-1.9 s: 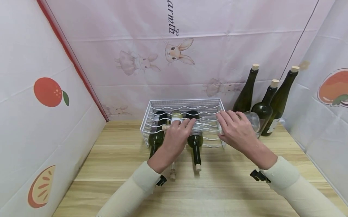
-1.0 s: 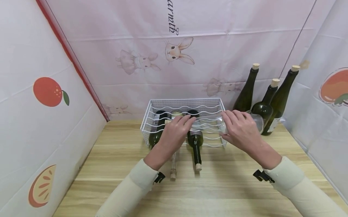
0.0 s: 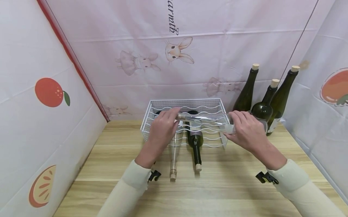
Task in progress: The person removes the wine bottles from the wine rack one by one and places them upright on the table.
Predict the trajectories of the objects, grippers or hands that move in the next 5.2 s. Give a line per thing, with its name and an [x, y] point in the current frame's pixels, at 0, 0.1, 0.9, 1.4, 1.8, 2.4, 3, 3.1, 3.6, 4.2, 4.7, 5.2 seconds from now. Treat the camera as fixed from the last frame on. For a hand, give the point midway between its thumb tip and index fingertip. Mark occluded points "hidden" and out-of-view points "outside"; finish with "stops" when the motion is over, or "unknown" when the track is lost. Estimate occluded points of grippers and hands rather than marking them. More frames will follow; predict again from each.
clear glass bottle with cork: [227, 124] [227, 123] [224, 116] [231, 113] [239, 110] [244, 115] [243, 118] [243, 118] [243, 117] [245, 117] stops
left hand: [176, 114] [175, 114] [157, 112] [146, 118] [145, 121] [142, 126] stops
right hand: [225, 125] [225, 124] [231, 123] [237, 121] [240, 120] [241, 123] [238, 126] [238, 126] [237, 125] [238, 126] [239, 129] [237, 135]

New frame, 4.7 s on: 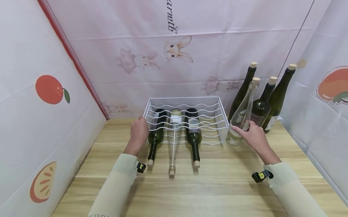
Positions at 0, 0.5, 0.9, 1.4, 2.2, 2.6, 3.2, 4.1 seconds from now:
right hand: [237, 126] [235, 133] [224, 117] [223, 115] [223, 116] [223, 116] [222, 121] [200, 142]

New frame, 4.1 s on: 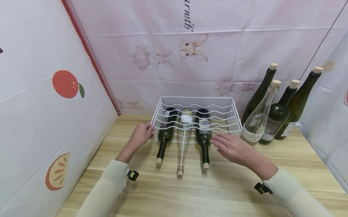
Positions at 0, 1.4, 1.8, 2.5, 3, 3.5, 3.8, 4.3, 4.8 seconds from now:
dark green wine bottle: [204, 134] [203, 134] [203, 134] [204, 134] [205, 138] [206, 141] [207, 143] [209, 143] [212, 145]
right hand: [211, 144] [199, 139] [198, 139] [197, 138] [199, 142] [202, 145] [202, 145] [206, 145] [209, 148]

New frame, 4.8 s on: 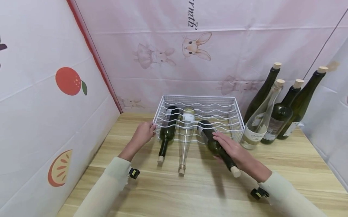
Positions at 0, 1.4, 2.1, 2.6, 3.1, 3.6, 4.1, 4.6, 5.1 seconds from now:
dark green wine bottle: [214, 143] [220, 143] [221, 142] [221, 140] [219, 140] [215, 138] [212, 138] [210, 139] [209, 140]
left hand: [154, 127] [154, 124] [153, 120] [156, 116] [169, 118] [180, 123] [193, 135] [201, 140] [203, 141]
right hand: [211, 147] [219, 143] [218, 142] [219, 139] [216, 138] [211, 137] [209, 136] [207, 137] [206, 137]

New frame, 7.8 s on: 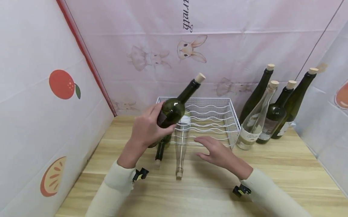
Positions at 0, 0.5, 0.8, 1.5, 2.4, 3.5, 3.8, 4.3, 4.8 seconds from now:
dark green wine bottle: [172, 113] [148, 107] [139, 106] [122, 107] [118, 108] stops
left hand: [167, 114] [147, 107] [136, 105] [120, 105] [115, 106] [115, 106] [115, 107] [116, 107] [118, 108]
right hand: [194, 147] [187, 149] [183, 149] [181, 146] [179, 144] [177, 142] [178, 141] [181, 146] [183, 148]

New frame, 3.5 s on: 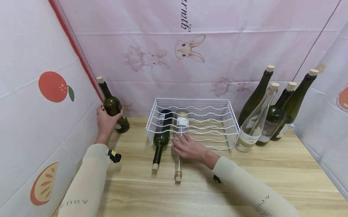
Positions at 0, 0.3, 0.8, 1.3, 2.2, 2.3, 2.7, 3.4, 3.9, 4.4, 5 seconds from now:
clear glass bottle with white label: [181, 140] [183, 139] [184, 143] [185, 145] [188, 148] [189, 149] [191, 151] [194, 151] [197, 150] [198, 149] [201, 148]
left hand: [110, 108] [111, 109] [112, 110] [113, 110] [124, 112] [126, 113] [130, 115] [139, 118] [150, 124] [160, 130] [169, 137]
right hand: [174, 145] [176, 144] [179, 149] [181, 151] [185, 154] [186, 154] [187, 154] [190, 154] [193, 154] [196, 151] [198, 150]

